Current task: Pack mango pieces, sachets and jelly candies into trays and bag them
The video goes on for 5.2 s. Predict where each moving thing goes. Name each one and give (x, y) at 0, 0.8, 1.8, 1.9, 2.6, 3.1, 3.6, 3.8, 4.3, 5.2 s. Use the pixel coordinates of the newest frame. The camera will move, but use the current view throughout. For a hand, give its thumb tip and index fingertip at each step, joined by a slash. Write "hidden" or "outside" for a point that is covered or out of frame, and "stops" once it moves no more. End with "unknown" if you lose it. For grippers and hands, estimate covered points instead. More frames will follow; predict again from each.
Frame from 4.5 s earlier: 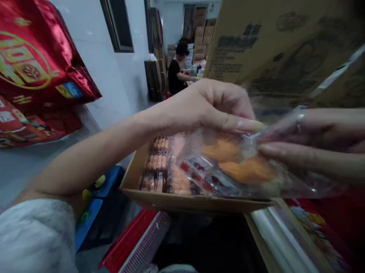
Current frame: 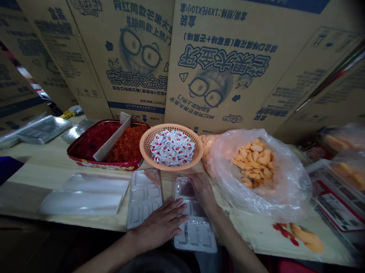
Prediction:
clear plastic compartment tray: (193, 212) (187, 210) (190, 199) (191, 198) (192, 209) (172, 205) (139, 202) (132, 203) (102, 192) (98, 186)
orange mango pieces: hidden hidden hidden (238, 164) (253, 168) (171, 177) (147, 177) (140, 178) (110, 174) (106, 168)
white and red sachet: hidden hidden hidden hidden hidden hidden hidden hidden (155, 156) (101, 187)
left hand: (178, 234)/(190, 218) (178, 201)/(173, 184) unknown
right hand: (190, 180)/(187, 178) (249, 161)/(255, 157) (239, 165)/(240, 160) (236, 169)/(236, 164) (258, 166)/(257, 160) (177, 176)/(171, 170) (156, 166)/(155, 165) (146, 174)/(145, 173) (158, 162)/(153, 161) (128, 160)/(127, 160)

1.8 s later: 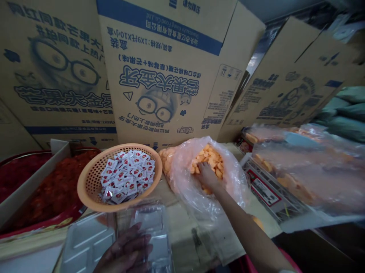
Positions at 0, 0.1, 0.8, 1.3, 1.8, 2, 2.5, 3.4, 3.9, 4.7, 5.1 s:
clear plastic compartment tray: (142, 246) (143, 244) (141, 266) outside outside outside outside outside outside outside outside
orange mango pieces: hidden (195, 173) (202, 180) (115, 225) (77, 240) (66, 245) outside outside outside outside outside
white and red sachet: hidden hidden hidden hidden hidden hidden (103, 192) outside outside outside outside
white and red sachet: hidden hidden hidden hidden hidden hidden hidden hidden (115, 191) outside outside
right hand: (197, 174)/(197, 168) (194, 179)/(194, 173) (205, 178)/(204, 170) (124, 219)/(115, 214) (93, 216)/(91, 215) (77, 234)/(76, 232) (108, 199)/(100, 199) (45, 219)/(45, 219) (118, 196)/(117, 198) outside outside

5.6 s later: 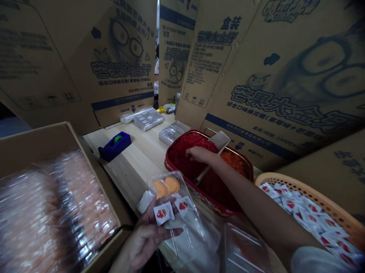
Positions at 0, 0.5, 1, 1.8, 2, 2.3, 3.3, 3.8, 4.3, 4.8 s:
clear plastic compartment tray: (174, 211) (174, 208) (173, 209) (172, 212) (173, 210) (173, 205) (173, 202) (174, 203) stops
orange mango pieces: (167, 187) (164, 184) (163, 187) (162, 188) (162, 188) (162, 183) (161, 182) (162, 184) stops
white and red sachet: (164, 213) (163, 209) (163, 208) (162, 210) (162, 210) (162, 205) (163, 202) (163, 204) stops
white and red sachet: (184, 206) (182, 200) (180, 199) (180, 201) (180, 202) (181, 196) (179, 194) (180, 195) (181, 197) (182, 198)
red jelly candies: (189, 155) (192, 156) (168, 240) (168, 237) (168, 237) (168, 232) (168, 226) (170, 228) (170, 230) (171, 231)
red jelly candies: hidden hidden hidden hidden hidden (191, 162) (195, 210) (197, 213) (198, 218) (201, 222)
left hand: (163, 232)/(163, 195) (163, 227)/(160, 189) (162, 222)/(164, 199) (163, 224)/(163, 196) (163, 223)/(163, 194) (163, 219)/(161, 189) (165, 215)/(161, 185) (165, 216)/(162, 187) (165, 218)/(163, 191) (166, 219)/(165, 193)
right hand: (192, 158)/(188, 157) (191, 160)/(190, 160) (171, 239)/(165, 242) (185, 245)/(179, 225) (194, 191)/(192, 190) (195, 173)/(190, 164) (193, 210)/(193, 204) (194, 215)/(194, 207) (196, 214)/(197, 210) (197, 217)/(195, 214)

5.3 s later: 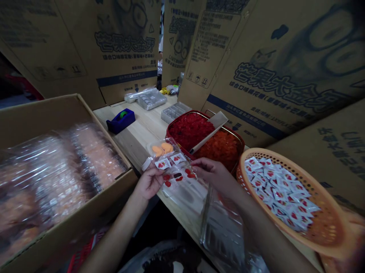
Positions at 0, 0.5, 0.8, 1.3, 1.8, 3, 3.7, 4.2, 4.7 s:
clear plastic compartment tray: (172, 165) (171, 167) (171, 168) (173, 172) (176, 179) (181, 192) (205, 227) (188, 206) (187, 203)
orange mango pieces: (163, 149) (162, 150) (164, 151) (167, 155) (171, 160) (179, 169) (202, 190) (185, 178) (187, 174)
white and red sachet: (163, 164) (162, 165) (164, 167) (165, 171) (167, 178) (171, 188) (190, 215) (177, 199) (178, 195)
white and red sachet: (178, 159) (178, 160) (179, 162) (181, 167) (184, 173) (190, 188) (218, 223) (199, 200) (198, 195)
red jelly candies: (167, 180) (167, 183) (167, 184) (168, 189) (169, 197) (170, 211) (186, 248) (176, 224) (176, 223)
red jelly candies: (190, 174) (190, 176) (192, 178) (193, 183) (196, 192) (200, 214) (228, 267) (209, 230) (208, 226)
clear plastic tray lid: (222, 226) (222, 226) (222, 226) (222, 226) (222, 224) (232, 237) (228, 229) (218, 226) (224, 228)
left hand: (164, 172)/(162, 153) (163, 175)/(162, 154) (163, 176)/(163, 156) (165, 180)/(165, 158) (167, 187)/(167, 162) (169, 201)/(174, 174) (184, 230)/(200, 198) (172, 210)/(185, 186) (177, 209)/(187, 186)
right hand: (193, 167)/(189, 167) (203, 157)/(199, 156) (203, 138)/(200, 127) (208, 181)/(207, 182) (224, 191)/(218, 186) (231, 188)/(229, 195) (225, 180)/(222, 177) (229, 200)/(227, 197) (241, 208)/(235, 208)

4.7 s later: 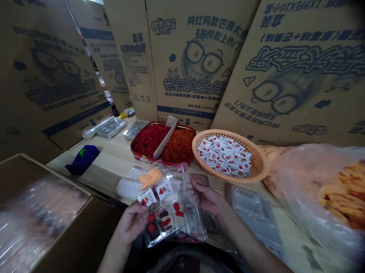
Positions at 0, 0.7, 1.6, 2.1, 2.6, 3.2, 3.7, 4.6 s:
clear plastic compartment tray: (157, 201) (162, 201) (171, 193) (188, 177) (202, 178) (197, 182) (213, 176) (214, 143)
orange mango pieces: (150, 178) (155, 178) (163, 175) (180, 161) (193, 158) (187, 161) (207, 154) (223, 128)
white and red sachet: (147, 199) (151, 199) (162, 193) (180, 177) (192, 176) (186, 180) (202, 172) (207, 135)
white and red sachet: (164, 190) (169, 193) (177, 187) (195, 172) (210, 172) (204, 176) (222, 172) (225, 145)
red jelly candies: (151, 223) (155, 224) (165, 214) (185, 194) (196, 195) (191, 203) (203, 193) (197, 148)
red jelly candies: (178, 210) (183, 213) (190, 206) (208, 186) (223, 192) (218, 196) (232, 195) (221, 165)
clear plastic tray lid: (185, 203) (192, 208) (211, 201) (232, 149) (210, 176) (199, 182) (214, 176) (216, 142)
clear plastic bag: (137, 187) (137, 187) (137, 187) (137, 187) (137, 187) (137, 187) (152, 188) (171, 180)
left hand: (148, 210)/(154, 187) (152, 210)/(159, 188) (163, 200)/(166, 179) (183, 179)/(185, 167) (184, 170)/(196, 171) (192, 183)/(193, 172) (173, 179)/(174, 177) (172, 164)/(167, 166)
right hand: (190, 182)/(190, 184) (197, 188)/(192, 176) (231, 175)/(232, 160) (258, 149)/(274, 129) (213, 153)/(210, 143) (205, 166)/(201, 165) (220, 165)/(218, 160) (229, 140)/(229, 137)

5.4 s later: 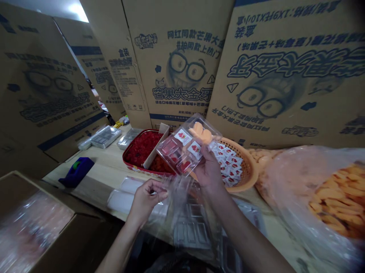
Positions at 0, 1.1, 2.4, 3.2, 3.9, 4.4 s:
clear plastic compartment tray: (188, 146) (188, 146) (186, 147) (184, 152) (179, 156) (175, 159)
orange mango pieces: (201, 133) (200, 134) (200, 135) (196, 136) (188, 140) (181, 139)
white and red sachet: (182, 137) (182, 138) (181, 139) (178, 145) (172, 152) (166, 155)
white and red sachet: (195, 149) (194, 150) (192, 152) (192, 157) (186, 159) (182, 161)
red jelly candies: (170, 147) (168, 147) (165, 150) (164, 160) (162, 167) (159, 175)
red jelly candies: (184, 166) (182, 167) (181, 170) (182, 173) (179, 175) (178, 179)
clear plastic tray lid: (189, 146) (188, 146) (187, 147) (185, 152) (179, 156) (175, 159)
clear plastic bag: (174, 206) (173, 209) (171, 213) (159, 216) (158, 224) (159, 225)
left hand: (168, 193)/(163, 188) (168, 196)/(160, 194) (168, 196)/(163, 191) (155, 187)/(155, 191) (153, 183)/(154, 177) (154, 175)/(156, 171)
right hand: (202, 145)/(201, 141) (199, 146)/(202, 145) (200, 149)/(201, 144) (196, 153)/(200, 149) (191, 155)/(192, 150) (186, 156)/(188, 150)

